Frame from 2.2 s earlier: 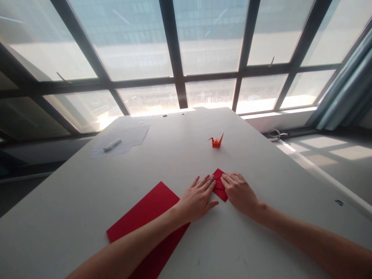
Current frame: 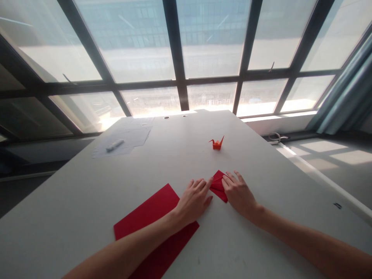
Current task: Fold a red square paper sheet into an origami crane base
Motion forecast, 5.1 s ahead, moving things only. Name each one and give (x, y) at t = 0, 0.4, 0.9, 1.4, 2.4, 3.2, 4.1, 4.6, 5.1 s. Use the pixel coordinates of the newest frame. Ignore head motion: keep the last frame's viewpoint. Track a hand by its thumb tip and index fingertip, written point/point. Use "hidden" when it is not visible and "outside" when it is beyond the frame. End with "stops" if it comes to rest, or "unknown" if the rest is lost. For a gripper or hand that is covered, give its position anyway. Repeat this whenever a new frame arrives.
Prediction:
folded red origami paper: (219, 186) (220, 186) (224, 186) (223, 186) (213, 187) (213, 185) (213, 192) (211, 187) (211, 188)
left hand: (211, 195)/(215, 180) (214, 191)/(217, 182) (218, 197)/(223, 183) (218, 197)/(223, 184) (209, 186)/(210, 175) (214, 192)/(218, 183) (206, 186)/(207, 176) (210, 178)/(211, 176) (209, 178)/(205, 175)
right hand: (226, 186)/(222, 180) (227, 185)/(222, 180) (230, 181)/(224, 173) (232, 180)/(232, 170) (217, 185)/(210, 175) (215, 182)/(212, 183) (217, 184)/(212, 178) (213, 178)/(211, 178) (213, 179)/(209, 175)

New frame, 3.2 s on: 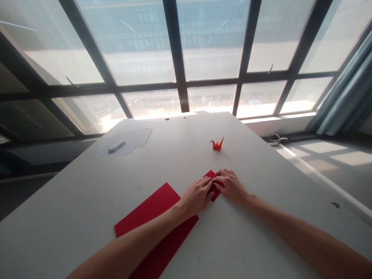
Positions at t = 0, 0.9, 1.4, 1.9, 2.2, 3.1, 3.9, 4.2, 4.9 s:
folded red origami paper: (213, 185) (213, 192) (211, 187) (211, 188) (211, 187) (211, 187) (211, 187) (210, 187) (207, 177)
left hand: (215, 192)/(218, 183) (206, 186)/(208, 176) (210, 178)/(211, 176) (209, 178)/(206, 175) (208, 177)/(205, 175) (210, 178)/(207, 169) (210, 176)/(210, 174) (210, 178)/(209, 177) (203, 171)/(202, 173)
right hand: (215, 182)/(213, 183) (217, 184)/(212, 178) (213, 178)/(211, 178) (213, 179)/(210, 175) (213, 177)/(209, 175) (214, 178)/(211, 167) (213, 178)/(210, 167) (212, 178)/(211, 166) (208, 190)/(207, 175)

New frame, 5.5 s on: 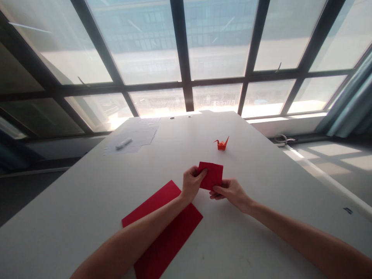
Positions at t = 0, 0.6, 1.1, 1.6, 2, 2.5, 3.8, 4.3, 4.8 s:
left hand: (207, 169)/(205, 172) (214, 178)/(215, 176) (208, 170)/(214, 175) (210, 170)/(210, 167) (212, 175)/(212, 172) (214, 177)/(215, 175) (215, 177)/(215, 180) (215, 178)/(216, 183) (214, 176)/(215, 180)

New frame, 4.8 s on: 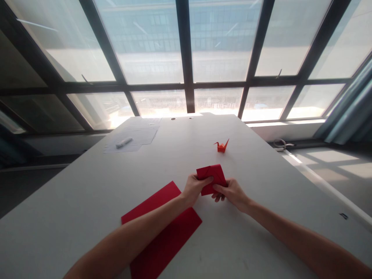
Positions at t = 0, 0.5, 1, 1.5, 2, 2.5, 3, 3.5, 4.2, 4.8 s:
folded red origami paper: (211, 179) (208, 176) (210, 177) (215, 173) (212, 177) (217, 193) stops
left hand: (214, 178)/(214, 182) (209, 175)/(208, 174) (212, 177)/(212, 177) (207, 169)/(212, 172) (211, 177)/(214, 178) (217, 186)/(219, 186) (215, 182)/(214, 179) (216, 184)/(213, 182) (215, 183)/(215, 184) (215, 183)/(214, 185)
right hand: (213, 185)/(213, 192) (222, 185)/(217, 194) (214, 182)/(214, 190) (218, 178)/(215, 184) (218, 179)/(214, 186) (217, 181)/(215, 182) (218, 183)/(213, 179) (218, 184)/(213, 180) (222, 185)/(214, 181) (218, 181)/(216, 186)

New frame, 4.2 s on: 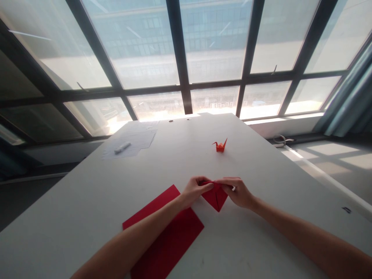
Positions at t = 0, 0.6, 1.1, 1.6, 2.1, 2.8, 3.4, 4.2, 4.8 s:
right hand: (222, 185)/(214, 182) (218, 182)/(216, 187) (217, 183)/(217, 189) (216, 183)/(219, 192) (218, 183)/(221, 191) (221, 178)/(224, 190) (218, 183)/(215, 179) (215, 191)/(210, 183) (223, 169)/(221, 166)

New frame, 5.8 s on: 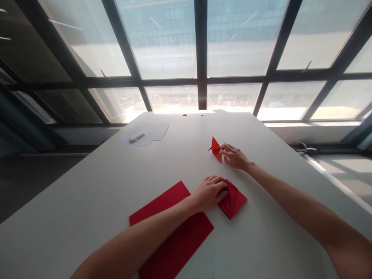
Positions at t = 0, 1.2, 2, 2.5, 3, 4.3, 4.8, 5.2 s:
folded red origami paper: (231, 199) (231, 196) (231, 195) (232, 195) (233, 194) (228, 189) (231, 186) (230, 186)
orange paper crane: (217, 150) (212, 141) (212, 141) (212, 145) (250, 148) stops
left hand: (228, 193)/(230, 190) (227, 192)/(228, 188) (231, 200)/(229, 185) (231, 199)/(231, 185) (229, 197)/(231, 185) (212, 184)/(220, 187) (226, 191)/(226, 192) (223, 186)/(224, 189)
right hand: (226, 156)/(220, 157) (223, 146)/(221, 138) (222, 148)/(221, 142) (217, 145)/(215, 145) (254, 151)/(252, 149) (241, 186)/(239, 191) (243, 181)/(240, 185) (245, 180)/(237, 182)

